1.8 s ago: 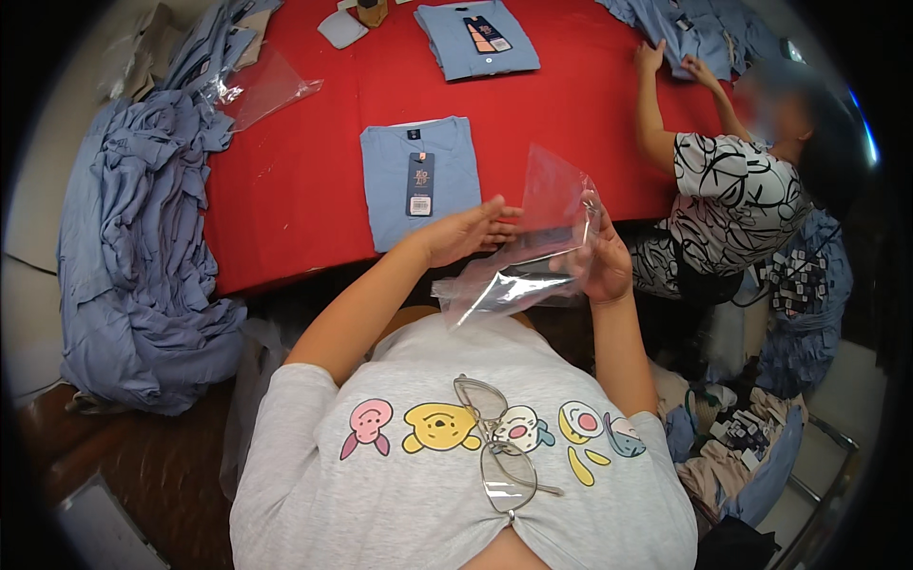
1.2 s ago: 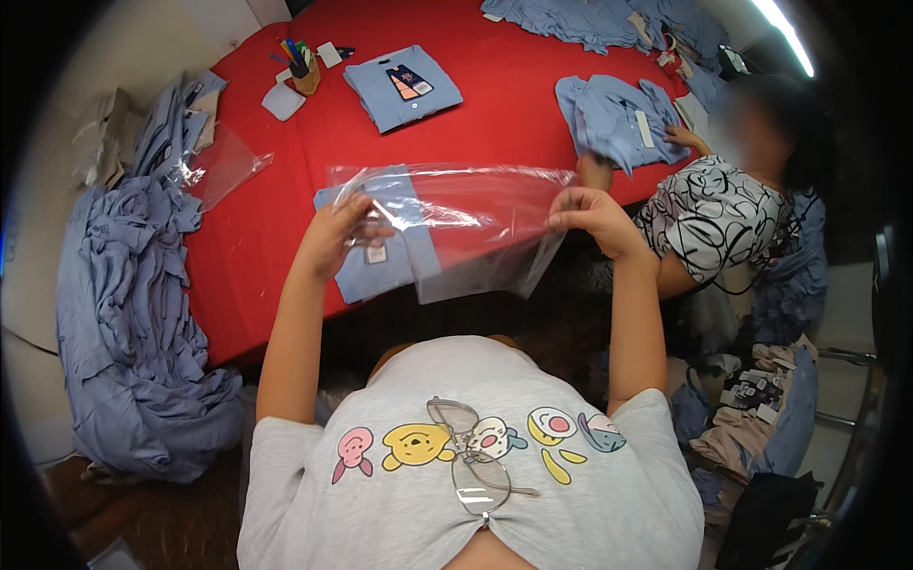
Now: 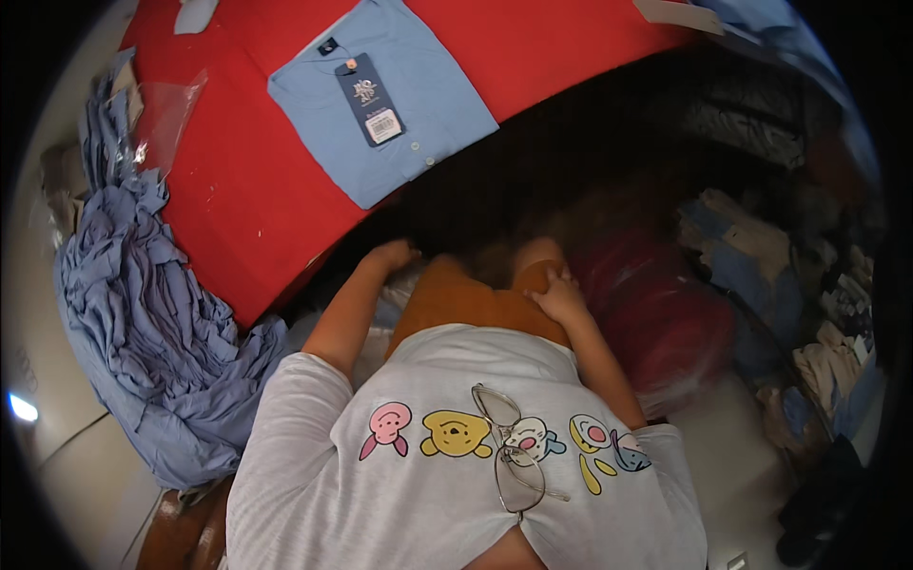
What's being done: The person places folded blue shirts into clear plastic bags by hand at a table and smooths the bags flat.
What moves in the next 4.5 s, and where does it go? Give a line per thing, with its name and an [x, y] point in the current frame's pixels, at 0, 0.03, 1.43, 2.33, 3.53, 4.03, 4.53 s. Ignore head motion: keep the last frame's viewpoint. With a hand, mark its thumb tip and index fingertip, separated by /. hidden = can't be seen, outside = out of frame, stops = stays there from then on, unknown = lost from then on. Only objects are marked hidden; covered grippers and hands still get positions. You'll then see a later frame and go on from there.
clear plastic bag: hidden hidden [504, 241] [529, 259] [504, 76] [539, 165] [458, 192]
left hand: [423, 252]/[416, 246] [420, 243]/[414, 238] [404, 165]/[403, 172] [474, 298]/[483, 284] [622, 176]/[589, 116] [541, 223]/[525, 211] [414, 129]/[404, 118]
right hand: [529, 289]/[549, 263] [525, 291]/[547, 265] [569, 242]/[586, 224] [594, 257]/[583, 213] [624, 52]/outside [630, 211]/[625, 186] [511, 171]/[509, 167]

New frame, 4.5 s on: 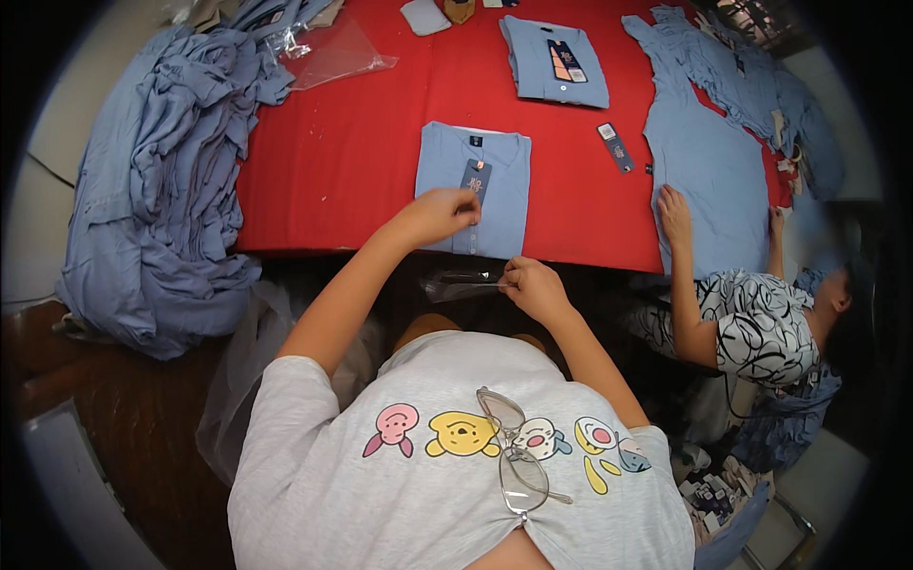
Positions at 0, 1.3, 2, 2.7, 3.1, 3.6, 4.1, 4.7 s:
folded blue shirt with dark hang tag: [474, 190] [474, 190] [472, 199] [473, 198] [475, 193] [476, 188] [470, 187] [463, 82]
clear plastic bag: [464, 282] [480, 274] [469, 264] [468, 251] [468, 242] [474, 217] [467, 200] [465, 98]
left hand: [476, 228]/[474, 216] [437, 277]/[435, 276] [412, 229]/[410, 230] [424, 202]/[425, 197] [432, 188]/[430, 189] [429, 165]/[426, 164] [422, 119]/[418, 121] [410, 109]/[414, 89]
right hand: [506, 290]/[506, 288] [530, 258]/[528, 251] [520, 250]/[526, 247] [529, 233]/[532, 230] [536, 215]/[539, 213] [538, 181]/[541, 173] [527, 133]/[529, 134] [520, 106]/[517, 86]

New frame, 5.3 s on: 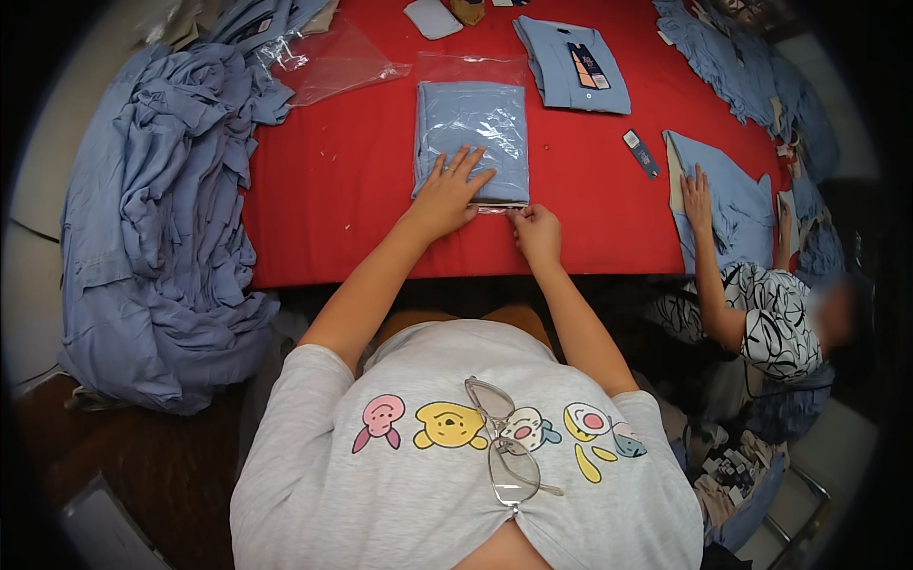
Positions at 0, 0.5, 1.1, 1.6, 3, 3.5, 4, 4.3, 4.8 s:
folded blue shirt with dark hang tag: [471, 142] [487, 123] [484, 145] [487, 149] [489, 161] [490, 163] [506, 192] [504, 207] [514, 215]
clear plastic bag: [471, 135] [486, 145] [486, 156] [490, 166] [490, 170] [489, 173] [507, 206] [506, 223] [519, 231]
left hand: [470, 201]/[488, 173] [496, 183]/[491, 177] [495, 224]/[498, 216] [463, 127]/[433, 103] [481, 243]/[491, 227] [475, 236]/[480, 224] [495, 189]/[496, 162] [501, 182]/[505, 161] [500, 191]/[506, 164]
right hand: [509, 213]/[518, 217] [521, 240]/[530, 239] [437, 181]/[431, 147] [447, 192]/[483, 152] [441, 121]/[446, 109] [449, 116]/[454, 114] [463, 185]/[468, 153] [464, 207]/[466, 176] [480, 235]/[475, 205]

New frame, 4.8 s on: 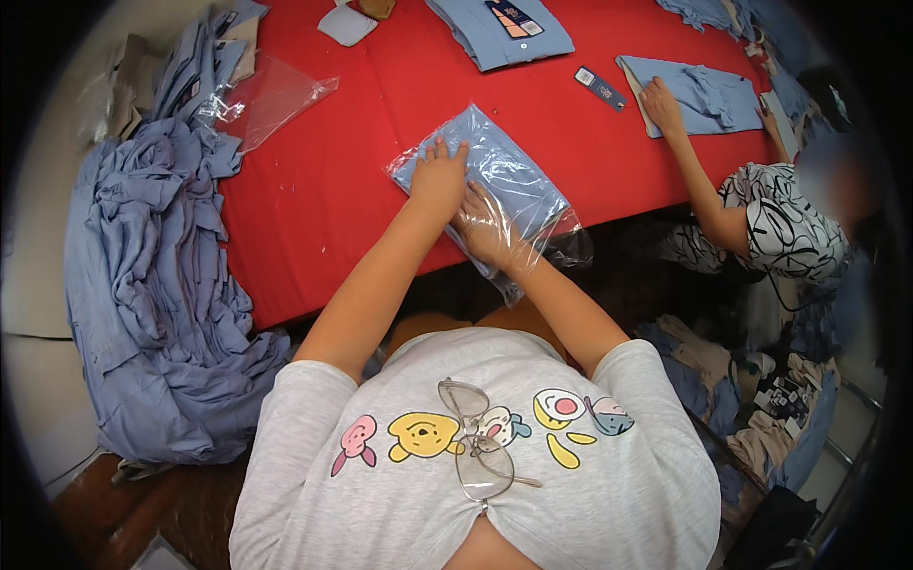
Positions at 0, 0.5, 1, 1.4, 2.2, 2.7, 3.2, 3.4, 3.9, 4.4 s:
folded blue shirt with dark hang tag: [485, 190] [496, 184] [495, 188] [480, 169] [457, 137] stops
clear plastic bag: [494, 204] [507, 195] [500, 200] [486, 187] [467, 161] [470, 157] [472, 158] [470, 159] [471, 158] [470, 166]
left hand: [464, 170]/[462, 142] [479, 182]/[472, 146] [457, 167]/[478, 138] [486, 197]/[497, 156] [498, 194]/[502, 169] [505, 185]/[503, 142] [504, 208]/[499, 137] unknown
right hand: [455, 219]/[440, 191] [480, 223]/[469, 201] [521, 262]/[517, 255] [613, 312]/[614, 305] [532, 244]/[533, 250] [508, 252]/[517, 240] [512, 270]/[505, 262] [502, 275]/[501, 262] [483, 274]/[474, 268] [561, 235]/[531, 202]

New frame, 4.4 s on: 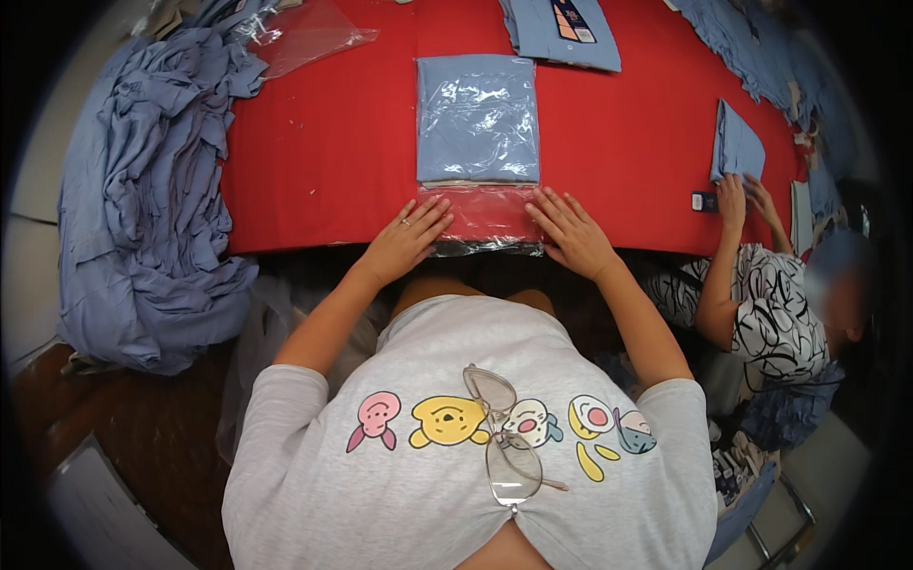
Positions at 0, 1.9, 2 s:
clear plastic bag: [479, 151] [483, 119] [483, 119]
left hand: [434, 251]/[453, 213] [492, 122]/[487, 85] [492, 122]/[487, 86]
right hand: [547, 245]/[526, 204] [495, 125]/[499, 91] [495, 125]/[499, 91]

